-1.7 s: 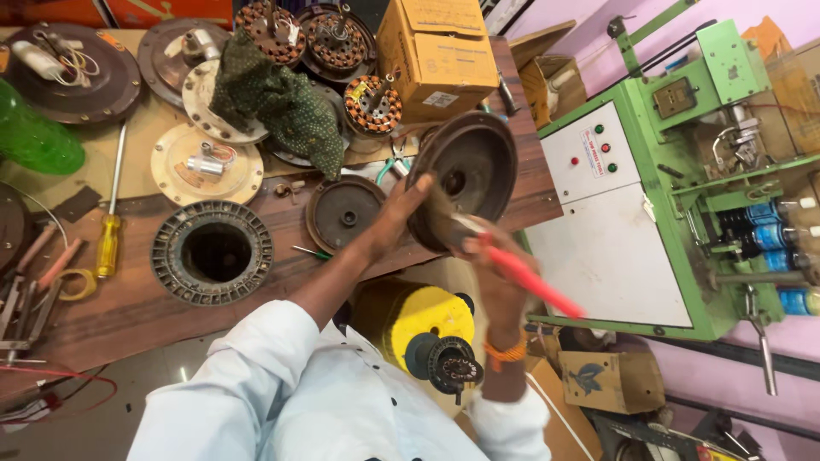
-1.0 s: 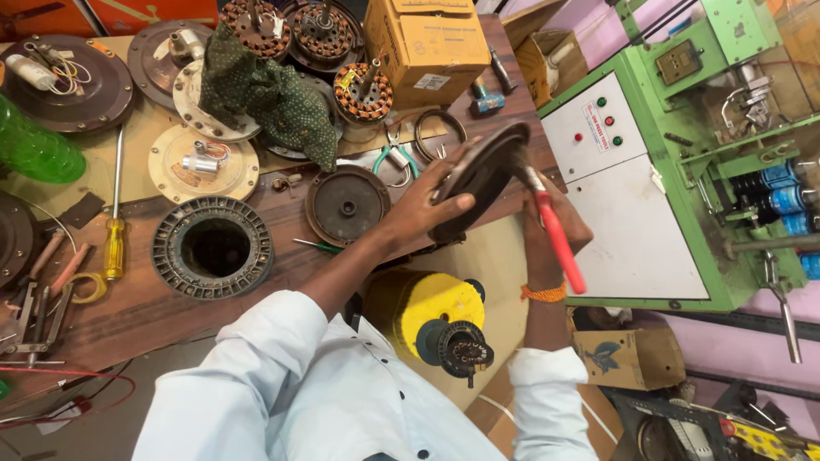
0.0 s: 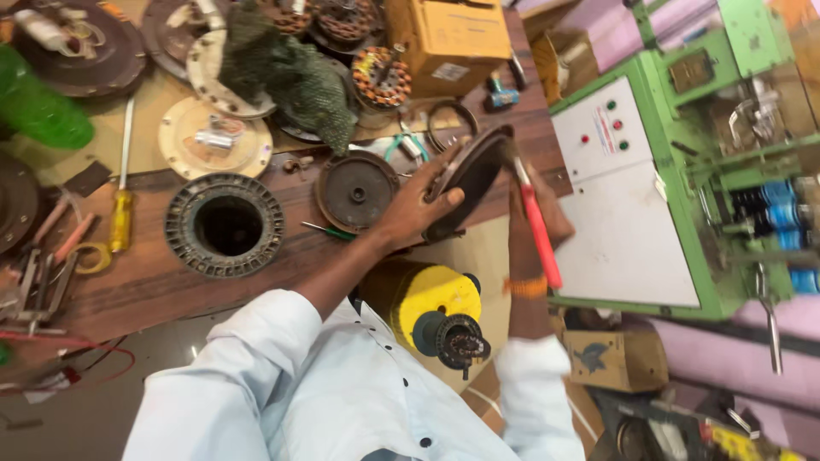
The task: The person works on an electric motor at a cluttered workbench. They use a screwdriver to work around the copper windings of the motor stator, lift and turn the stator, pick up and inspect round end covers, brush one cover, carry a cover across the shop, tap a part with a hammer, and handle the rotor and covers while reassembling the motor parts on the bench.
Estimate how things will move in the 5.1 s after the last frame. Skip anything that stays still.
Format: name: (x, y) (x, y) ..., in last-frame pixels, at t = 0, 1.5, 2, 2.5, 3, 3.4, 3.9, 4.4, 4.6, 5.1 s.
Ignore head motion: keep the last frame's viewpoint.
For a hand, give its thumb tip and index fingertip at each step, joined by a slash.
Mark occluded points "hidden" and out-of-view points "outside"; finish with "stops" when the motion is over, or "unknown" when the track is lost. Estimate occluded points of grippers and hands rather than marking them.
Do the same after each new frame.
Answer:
large dark round motor end cover: (469, 182) (224, 206) (218, 212) stops
red-handled paintbrush: (532, 211) (505, 173) stops
green dotted cloth: (288, 79) (288, 79) (288, 79) (288, 79) (288, 79) (288, 79) (288, 79) (288, 59) (265, 51) (234, 156)
small metal bearing: (305, 161) (305, 161) (300, 188) (241, 202) (238, 203) (230, 206) (221, 208) (221, 208) (221, 208) hidden
left hand: (460, 197)/(459, 142) (158, 224)/(197, 234) (163, 210)/(128, 197) (116, 256)/(108, 245) (127, 255)/(115, 245) (129, 257)/(115, 247) (130, 234)/(106, 226) (121, 282)/(105, 275) (114, 279)/(98, 273) (198, 230)/(142, 229)
right hand: (510, 189)/(524, 174) (420, 179)/(426, 168) (290, 206)/(287, 173) (239, 221)/(211, 192) (239, 215)/(229, 189) (237, 216)/(225, 191) (279, 113)/(271, 103) (279, 60)/(284, 22) (265, 56)/(256, 24) (263, 199)/(250, 191)

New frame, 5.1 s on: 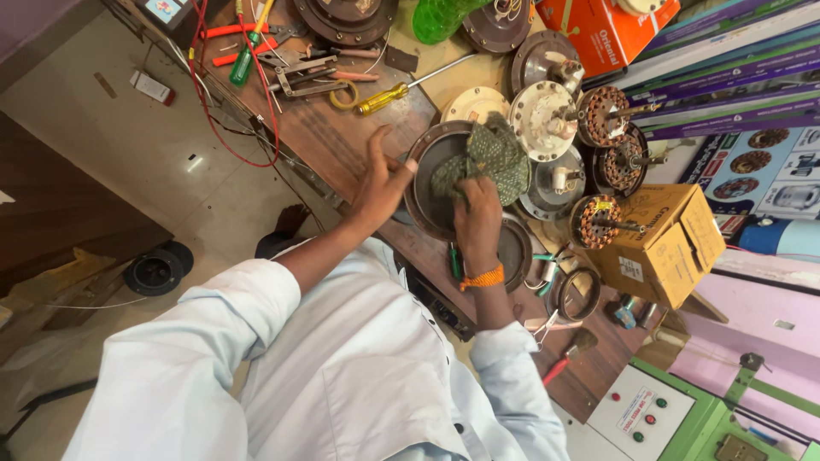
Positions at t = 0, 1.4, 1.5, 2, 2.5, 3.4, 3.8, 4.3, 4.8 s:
large dark round motor end cover: (452, 179) (494, 192) (536, 229) outside outside outside outside outside (640, 459)
green dotted cloth: (487, 163) (563, 183) (563, 183) hidden hidden hidden hidden hidden hidden
small metal bearing: hidden (469, 185) (500, 208) outside outside outside outside outside (613, 427)
left hand: (410, 167)/(387, 125) (485, 169)/(492, 143) (517, 192)/(533, 173) outside outside outside outside outside (607, 427)/(598, 418)
right hand: (461, 199)/(465, 188) (454, 332)/(450, 325) (428, 363)/(425, 354) outside outside outside outside outside (646, 328)/(649, 318)

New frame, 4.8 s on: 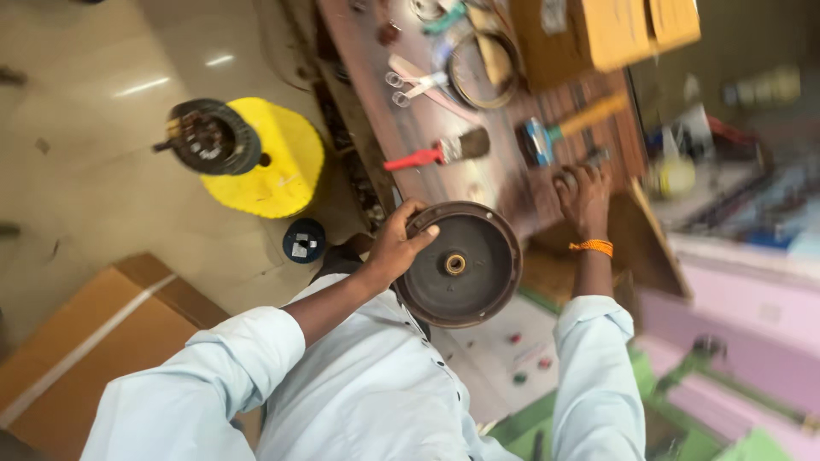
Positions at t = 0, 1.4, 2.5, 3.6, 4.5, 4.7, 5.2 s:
large dark round motor end cover: (456, 264) (457, 388) outside outside outside stops
blue-headed hammer with wooden handle: (557, 133) outside outside outside outside outside outside
small metal bearing: (455, 264) (456, 387) outside outside outside stops
left hand: (437, 230)/(431, 219) (477, 355)/(480, 347) outside outside outside stops
right hand: (559, 181)/(566, 164) outside outside outside outside outside outside

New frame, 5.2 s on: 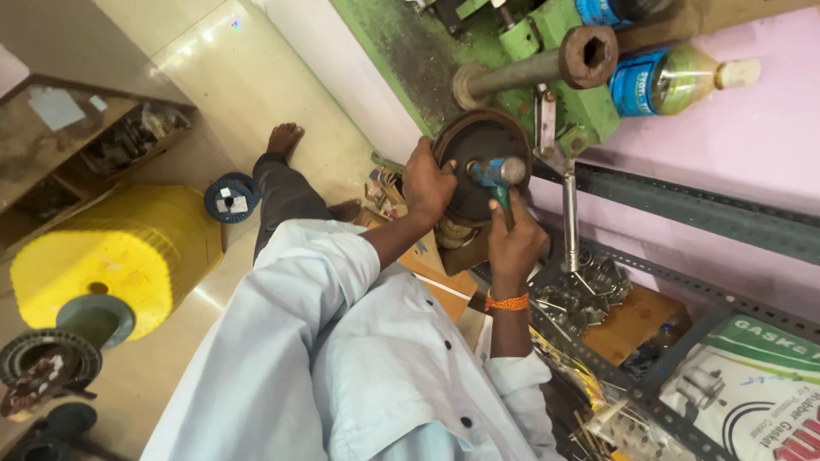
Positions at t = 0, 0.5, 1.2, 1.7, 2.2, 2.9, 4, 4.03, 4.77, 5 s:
large dark round motor end cover: (482, 166) (393, 165) (86, 319) (218, 432) outside outside outside outside outside outside
blue-headed hammer with wooden handle: (498, 188) (525, 289) (269, 87) outside outside stops
small metal bearing: (473, 169) (392, 165) (89, 321) (224, 427) outside outside outside outside outside outside
left hand: (452, 164)/(433, 151) (365, 166)/(349, 151) (113, 301)/(89, 318) (247, 408)/(258, 424) outside outside outside outside outside outside
right hand: (494, 200)/(512, 183) (540, 289)/(521, 297) (252, 85)/(263, 85) outside outside (145, 232)/(153, 228) outside outside outside outside

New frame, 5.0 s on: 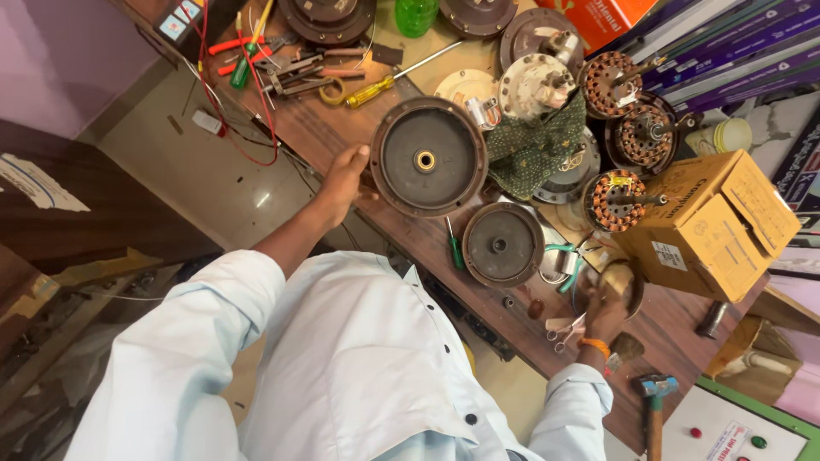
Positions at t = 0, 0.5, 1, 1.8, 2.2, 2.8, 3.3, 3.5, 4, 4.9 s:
metal rotor ring: (618, 289) (535, 165) (450, 148) (437, 141) stops
black smartphone: hidden hidden hidden hidden (342, 199) (242, 228) hidden hidden hidden (282, 162)
left hand: (364, 147)/(378, 152) (388, 131)/(387, 134) (398, 128)/(399, 132) (368, 117)/(368, 124) (356, 233)/(385, 178) (254, 218)/(251, 209) (288, 288)/(284, 275) (299, 264)/(298, 246) (330, 212)/(332, 185) (245, 157)/(226, 62)
right hand: (595, 280)/(606, 276) (483, 216)/(489, 199) (425, 204)/(426, 181) (412, 369)/(397, 380) (415, 189)/(407, 187) (495, 171)/(471, 171) (513, 220)/(474, 219) (514, 239)/(468, 232) (438, 245)/(433, 243) (367, 220)/(381, 199)

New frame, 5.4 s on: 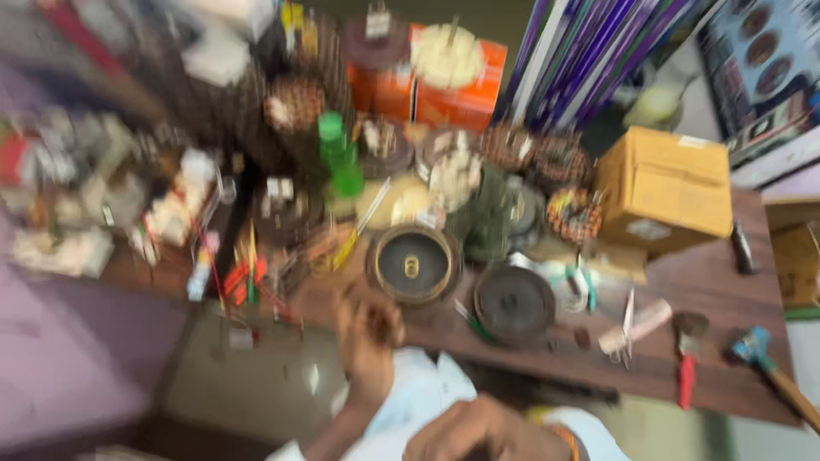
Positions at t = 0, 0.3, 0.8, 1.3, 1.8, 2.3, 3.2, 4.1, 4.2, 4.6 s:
copper-wound stator with shaft and yellow tag: (574, 214) (574, 214) (574, 214) (574, 214) (574, 214) (574, 214) (584, 224) (596, 313) (587, 326) (579, 350)
left hand: (351, 314)/(354, 281) (408, 266)/(431, 256) (392, 266)/(400, 271) (408, 264)/(393, 242) (365, 265)/(381, 275) (402, 368)/(399, 361) (589, 216)/(592, 192) (579, 262)/(587, 277) (576, 276)/(583, 290) (562, 295)/(574, 306)
right hand: outside outside (576, 393)/(561, 385) (575, 436)/(567, 425) (578, 439)/(570, 430) outside outside (659, 382)/(663, 326) (646, 387)/(663, 326) (594, 394)/(652, 338)

